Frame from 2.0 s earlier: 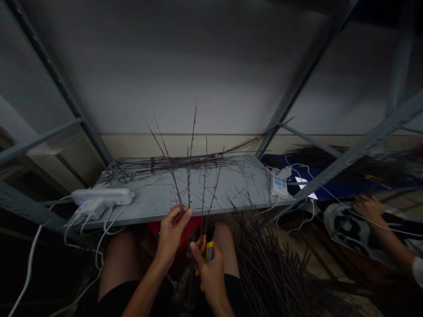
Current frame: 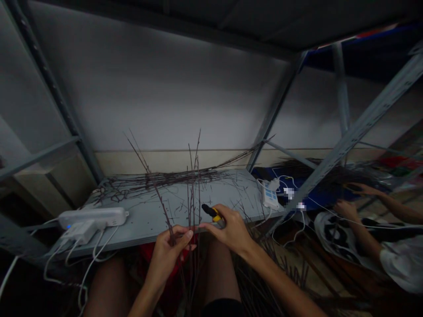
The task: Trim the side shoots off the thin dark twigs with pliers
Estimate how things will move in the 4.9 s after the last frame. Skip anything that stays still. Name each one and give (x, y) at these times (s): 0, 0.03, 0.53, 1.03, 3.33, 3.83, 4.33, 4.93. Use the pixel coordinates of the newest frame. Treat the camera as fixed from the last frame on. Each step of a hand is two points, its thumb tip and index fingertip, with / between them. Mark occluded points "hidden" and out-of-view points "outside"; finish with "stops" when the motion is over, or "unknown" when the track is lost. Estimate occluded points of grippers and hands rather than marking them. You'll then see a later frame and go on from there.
yellow-handled cutting pliers: (216, 217) (217, 215) (206, 207) (217, 195) (237, 126) (219, 137) (207, 242) (219, 266)
bunch of thin dark twigs: (185, 229) (185, 228) (190, 222) (187, 223) hidden (193, 220) (185, 216) (202, 235)
left hand: (193, 232)/(192, 236) (194, 232)/(192, 236) (199, 226)/(199, 228) (201, 224)/(199, 227) unknown
right hand: (203, 222)/(210, 218) (203, 219)/(210, 216) (197, 208)/(197, 211) (211, 204)/(214, 186) (226, 138)/(235, 135) (217, 141)/(219, 143) (196, 246)/(196, 243) (200, 270)/(207, 267)

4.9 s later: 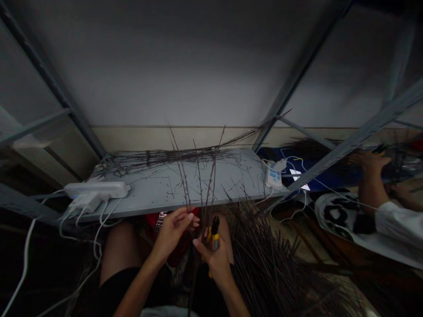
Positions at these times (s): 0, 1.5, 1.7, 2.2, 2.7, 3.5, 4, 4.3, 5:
yellow-handled cutting pliers: (214, 239) (213, 242) (213, 243) (228, 201) (212, 180) (219, 176) (216, 163) (217, 161) (233, 153)
bunch of thin dark twigs: (198, 211) (194, 205) (194, 204) (191, 198) (192, 193) (194, 194) (195, 189) (193, 180) (193, 185)
left hand: (193, 216)/(195, 211) (184, 195)/(183, 192) (185, 195)/(184, 191) (190, 193)/(189, 185) (192, 198)/(196, 193) (193, 198)/(196, 194) (198, 199)/(201, 197) (199, 180)/(201, 173) (200, 180)/(199, 170)
right hand: (195, 241)/(202, 238) (192, 247)/(201, 243) (193, 246)/(200, 241) (216, 202)/(220, 193) (216, 182)/(206, 174) (214, 175)/(213, 177) (197, 166)/(203, 165) (200, 163)/(203, 162) (223, 161)/(228, 147)

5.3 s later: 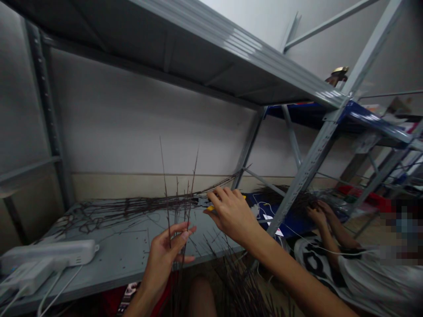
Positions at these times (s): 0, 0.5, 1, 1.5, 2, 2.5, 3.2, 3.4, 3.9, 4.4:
yellow-handled cutting pliers: (212, 203) (207, 203) (206, 203) (207, 203) (211, 179) (208, 176) (210, 177) (212, 178) (215, 172) (217, 174)
bunch of thin dark twigs: (178, 238) (174, 237) (172, 229) (169, 231) (169, 229) (164, 230) stops
left hand: (187, 232)/(188, 225) (185, 232)/(186, 227) (185, 230)/(184, 227) (186, 231)/(184, 229) (187, 232)/(184, 230) (182, 233)/(180, 231) (175, 235)/(173, 231) stops
right hand: (208, 209)/(209, 198) (208, 205)/(204, 197) (207, 205)/(200, 194) (213, 201)/(208, 200) (208, 186)/(210, 175) (207, 184)/(209, 174) (210, 179)/(214, 175) (218, 177)/(216, 177) (203, 182)/(217, 181) (208, 186)/(216, 175)

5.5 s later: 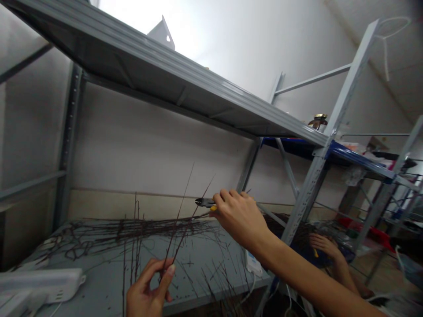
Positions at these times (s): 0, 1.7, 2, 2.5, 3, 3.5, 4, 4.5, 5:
yellow-handled cutting pliers: (214, 204) (223, 196) (215, 196) (211, 193) (206, 193) (187, 216) (185, 219) (190, 218) (193, 217)
bunch of thin dark twigs: (157, 262) hidden (160, 262) (158, 262) (157, 265) (151, 264) (150, 267) (148, 268) (153, 266)
right hand: (215, 210)/(218, 204) (211, 202)/(223, 205) (207, 199)/(213, 203) (202, 196)/(207, 199) (199, 195)/(203, 198) (190, 216)/(191, 212) (193, 215)/(191, 216) (184, 229)/(195, 220) (182, 233)/(197, 220)

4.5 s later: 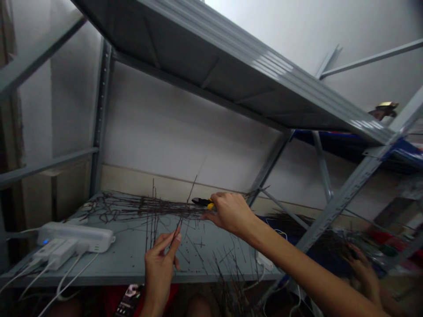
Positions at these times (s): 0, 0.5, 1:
left hand: (182, 237)/(180, 229) (188, 239)/(186, 230) (190, 242)/(189, 233)

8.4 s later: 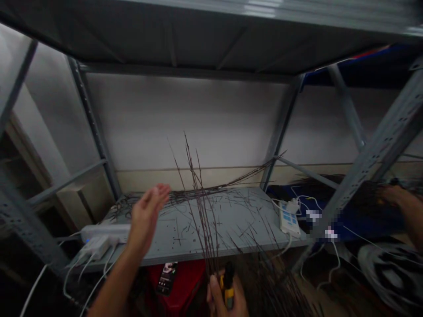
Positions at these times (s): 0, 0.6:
left hand: (154, 190)/(159, 187) (191, 230)/(192, 231)

